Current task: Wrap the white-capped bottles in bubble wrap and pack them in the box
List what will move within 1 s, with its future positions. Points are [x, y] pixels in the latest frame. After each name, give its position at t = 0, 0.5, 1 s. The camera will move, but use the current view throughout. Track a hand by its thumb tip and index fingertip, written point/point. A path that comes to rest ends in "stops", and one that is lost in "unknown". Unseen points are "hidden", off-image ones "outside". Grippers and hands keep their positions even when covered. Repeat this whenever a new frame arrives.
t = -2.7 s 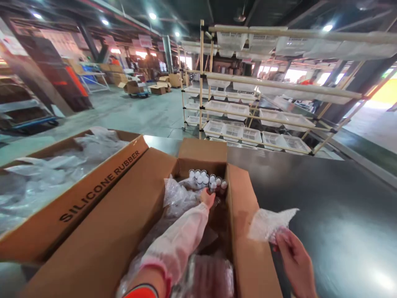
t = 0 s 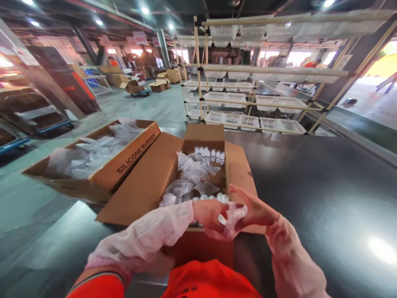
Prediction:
bubble wrap pouch: [231, 220] [231, 200] [217, 204]
white-capped bottle: [225, 220] [227, 212] [216, 210]
left hand: [225, 231]/[232, 219] [221, 217]/[225, 211] [213, 202]/[215, 202]
right hand: [230, 225]/[229, 197] [230, 213]/[224, 207] [222, 214]/[221, 205]

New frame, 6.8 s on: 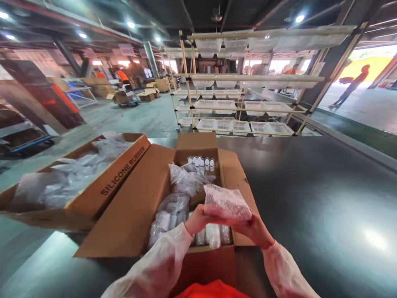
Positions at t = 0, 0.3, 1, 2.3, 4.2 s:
bubble wrap pouch: [226, 204] [219, 210] [203, 224] [203, 218] hidden
white-capped bottle: [227, 212] [218, 215] [203, 225] hidden hidden
bubble wrap pouch: hidden hidden hidden [221, 189] [244, 194]
left hand: [224, 221]/[225, 218] [215, 216]/[213, 221] [207, 212]/[206, 210] [202, 179]/[205, 178] [238, 205]/[231, 202]
right hand: [232, 227]/[229, 211] [226, 229]/[224, 214] [205, 237]/[204, 224] [235, 185]/[233, 190] [240, 208]/[236, 201]

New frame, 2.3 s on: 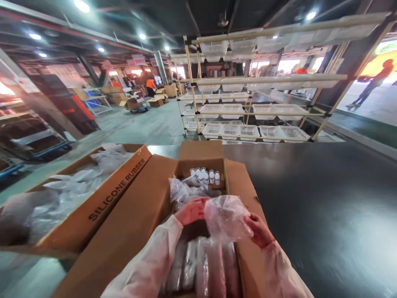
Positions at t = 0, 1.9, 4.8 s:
bubble wrap pouch: [227, 218] [257, 231] [228, 258]
white-capped bottle: hidden [242, 236] [227, 264]
left hand: [204, 202]/[208, 200] [248, 246]/[239, 238] [217, 263]/[218, 254]
right hand: [244, 217]/[242, 220] [252, 252]/[246, 242] [236, 287]/[227, 252]

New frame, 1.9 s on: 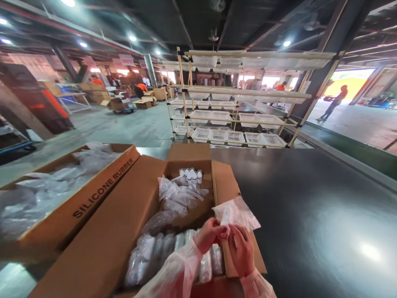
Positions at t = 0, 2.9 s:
bubble wrap pouch: [236, 215] [212, 236]
white-capped bottle: [225, 222] [211, 242]
left hand: [229, 228]/[222, 224] [203, 241]/[204, 236]
right hand: [232, 233]/[228, 224] [218, 254]/[212, 233]

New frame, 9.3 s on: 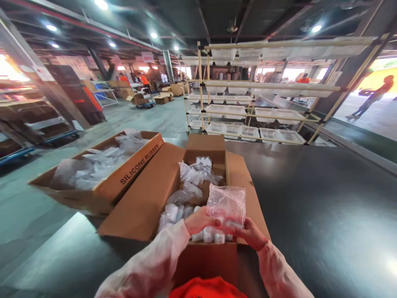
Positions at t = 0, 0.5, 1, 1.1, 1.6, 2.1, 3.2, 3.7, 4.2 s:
bubble wrap pouch: [226, 206] [215, 216] [182, 217] [181, 223] [188, 215] [188, 215] hidden hidden hidden
white-capped bottle: [225, 220] [216, 217] [183, 220] [182, 226] hidden hidden hidden hidden hidden
bubble wrap pouch: hidden hidden hidden hidden [191, 172] [202, 180] hidden hidden [234, 196]
white-capped bottle: hidden hidden hidden hidden hidden hidden [221, 165] [223, 179] [225, 203]
left hand: [219, 216]/[222, 210] [213, 214]/[215, 213] [189, 203]/[191, 203] [189, 210]/[191, 208] [187, 175]/[189, 174] [199, 172]/[193, 178] [220, 169]/[220, 168] unknown
right hand: [230, 231]/[223, 219] [219, 230]/[217, 212] [194, 232]/[200, 240] [196, 233]/[197, 237] [193, 243]/[185, 232] [205, 191]/[211, 178] unknown

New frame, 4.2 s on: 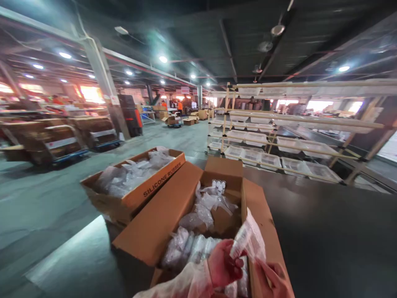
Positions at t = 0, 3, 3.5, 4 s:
bubble wrap pouch: [251, 238] [238, 290] [218, 244] [182, 254]
white-capped bottle: [239, 244] [234, 280] [217, 252] [182, 258]
left hand: [237, 243]/[244, 252] [230, 290]/[231, 287] [211, 230]/[214, 224] [195, 237]/[199, 231]
right hand: [255, 267]/[252, 259] [242, 284]/[238, 278] [224, 246]/[218, 261] [212, 269]/[209, 272]

